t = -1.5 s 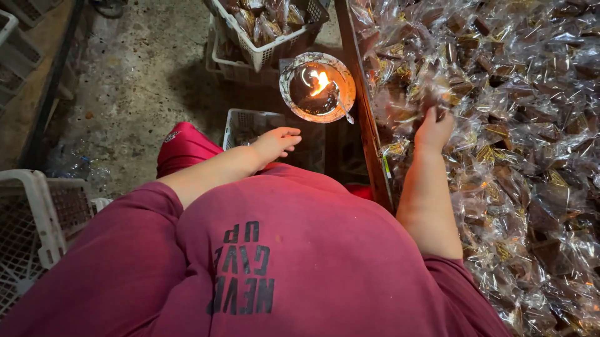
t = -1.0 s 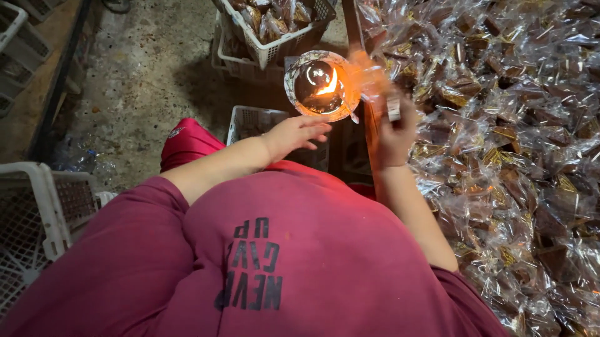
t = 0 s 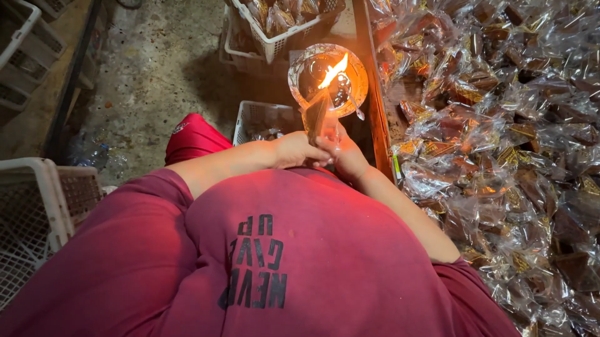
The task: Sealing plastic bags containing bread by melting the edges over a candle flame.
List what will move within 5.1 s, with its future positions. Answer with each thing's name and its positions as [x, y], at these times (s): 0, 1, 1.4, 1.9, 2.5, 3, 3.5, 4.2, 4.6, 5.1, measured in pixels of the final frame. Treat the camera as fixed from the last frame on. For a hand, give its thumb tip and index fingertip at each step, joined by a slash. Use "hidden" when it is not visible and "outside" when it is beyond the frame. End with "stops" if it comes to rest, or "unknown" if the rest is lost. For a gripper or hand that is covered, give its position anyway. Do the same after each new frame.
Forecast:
bread in clear plastic bag: [316, 114] [314, 124] [325, 113] [321, 114] [315, 137] hidden hidden hidden hidden hidden
bread in clear plastic bag: hidden [412, 112] [412, 112] [412, 112] [412, 112] [409, 94] [323, 123] [316, 128] [325, 114] [318, 118]
left hand: [337, 159]/[332, 154] [308, 112]/[303, 112] [328, 134]/[318, 130] [328, 117]/[326, 128] [321, 135]/[316, 111] [291, 119]/[278, 110] [315, 135]/[315, 113] [311, 116]/[306, 115] [327, 138]/[319, 129] [325, 125]/[320, 132]
right hand: [312, 137]/[319, 123] [335, 120]/[336, 128] [370, 108]/[369, 111] [345, 114]/[337, 112] [326, 128]/[328, 139] [396, 106]/[408, 105] [330, 123]/[355, 98] [324, 123]/[332, 130] [365, 103]/[360, 113] [343, 111]/[338, 110]

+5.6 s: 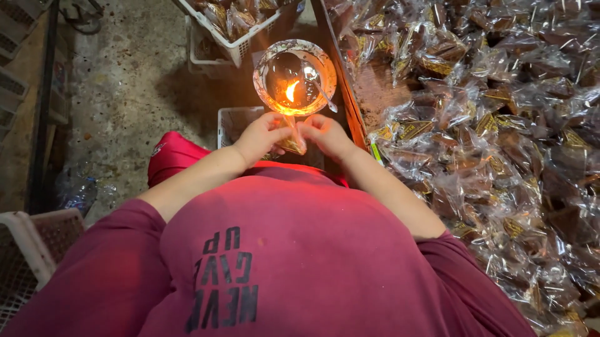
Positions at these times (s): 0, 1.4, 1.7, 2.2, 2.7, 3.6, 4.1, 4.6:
bread in clear plastic bag: hidden [292, 132] [290, 130] [291, 135] [283, 123] [281, 139] hidden hidden
bread in clear plastic bag: hidden hidden hidden hidden hidden hidden [413, 94] [287, 125]
left hand: [293, 129]/[284, 116] [289, 128]/[295, 124] [283, 132]/[278, 116] [286, 129]/[279, 109] [290, 117]/[297, 123] [280, 124]/[278, 119] [274, 133]/[265, 127] [282, 121]/[276, 113]
right hand: [297, 126]/[302, 133] [311, 128]/[301, 121] [300, 125]/[323, 93] [302, 119]/[308, 126] [328, 100]/[325, 98] [317, 105]/[318, 117] [404, 98]/[410, 95] [312, 112]/[314, 109]

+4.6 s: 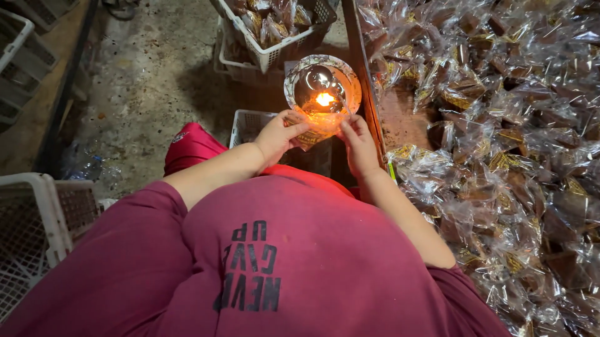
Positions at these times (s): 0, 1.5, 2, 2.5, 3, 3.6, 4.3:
bread in clear plastic bag: [314, 129] [322, 119] [316, 137] [308, 133] [317, 140] [311, 124] [319, 146]
left hand: [309, 125]/[304, 117] [330, 130]/[330, 135] [320, 144]/[315, 119] [303, 127]/[297, 115] [325, 150]/[326, 132] [317, 115]/[317, 127] [325, 145]/[321, 115]
right hand: [341, 120]/[342, 119] [340, 118]/[335, 117] [319, 135]/[326, 146] [354, 114]/[351, 109] [329, 125]/[337, 131] [355, 115]/[353, 112] [323, 138]/[330, 147]

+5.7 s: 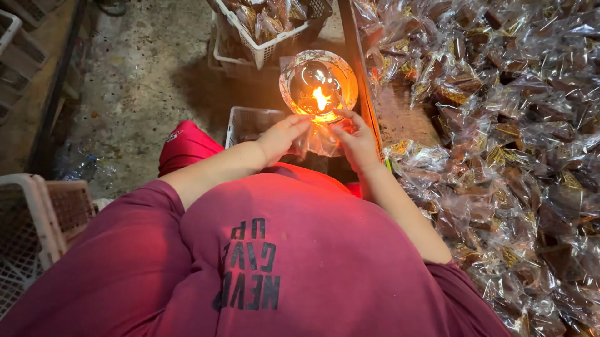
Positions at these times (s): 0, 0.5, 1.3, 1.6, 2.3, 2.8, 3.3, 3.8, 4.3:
bread in clear plastic bag: [317, 137] [314, 142] [317, 135] [321, 111] [319, 135] [299, 139] [269, 129] hidden hidden
left hand: [309, 123]/[313, 117] [322, 138]/[319, 129] [323, 144]/[326, 128] [315, 113]/[316, 129] [313, 131]/[311, 129] [307, 121]/[307, 123] [265, 115]/[255, 114] [220, 136]/[218, 131] [224, 132]/[222, 129]
right hand: [331, 127]/[338, 111] [323, 129]/[326, 128] [325, 126]/[325, 133] [361, 107]/[354, 106] [332, 116]/[330, 123] [329, 120]/[328, 131] [338, 119]/[340, 112] [428, 113]/[444, 99] [458, 102]/[475, 99]

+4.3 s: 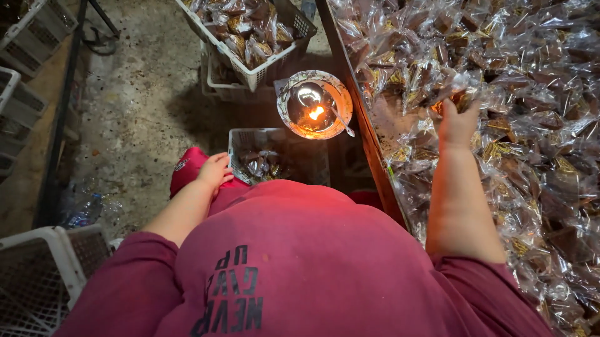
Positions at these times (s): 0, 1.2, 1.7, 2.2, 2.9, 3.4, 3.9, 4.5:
bread in clear plastic bag: [452, 97] [323, 160] [315, 136] [329, 143] [268, 154] hidden hidden hidden
left hand: [229, 156]/[225, 154] [329, 175]/[320, 155] [316, 139]/[318, 146] [322, 151]/[312, 129] [257, 145]/[241, 146] [224, 172]/[209, 160] [227, 169]/[209, 152] [227, 162]/[214, 151]
right hand: [450, 105]/[466, 101] [331, 142]/[329, 143] [358, 126]/[355, 127] [336, 133]/[333, 141] [348, 128]/[346, 139] [370, 147]/[379, 133] [369, 175]/[384, 156] [371, 177]/[387, 163]

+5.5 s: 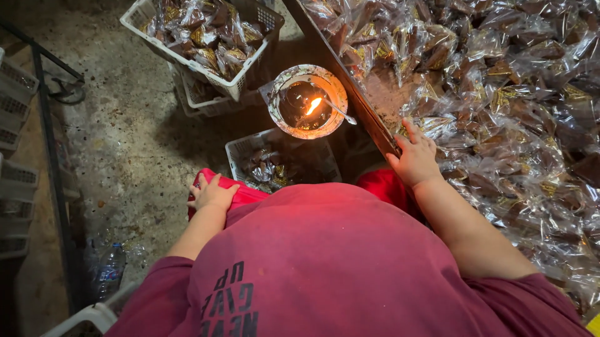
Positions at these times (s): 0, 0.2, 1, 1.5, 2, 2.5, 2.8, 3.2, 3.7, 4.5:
bread in clear plastic bag: [435, 126] [435, 126] [418, 117] [316, 170] [276, 173] hidden hidden hidden hidden hidden
bread in clear plastic bag: hidden hidden hidden [423, 103] [423, 103] [423, 103] [417, 95] [315, 165] [295, 176] [315, 144]
left hand: [237, 184]/[219, 175] [235, 185]/[217, 176] [227, 177]/[207, 161] [302, 163]/[306, 164] [272, 166]/[249, 172] [274, 154]/[272, 147] [289, 160]/[292, 150] [307, 177]/[293, 143] [292, 166]/[289, 164] [299, 169]/[291, 153]
right hand: [386, 156]/[395, 137] [383, 156]/[395, 138] [420, 113]/[427, 102] [331, 170]/[325, 149] [428, 123]/[456, 97] [426, 106]/[435, 104] [429, 108]/[432, 96] [328, 148]/[332, 159] [310, 171]/[314, 166] [314, 129]/[316, 136]

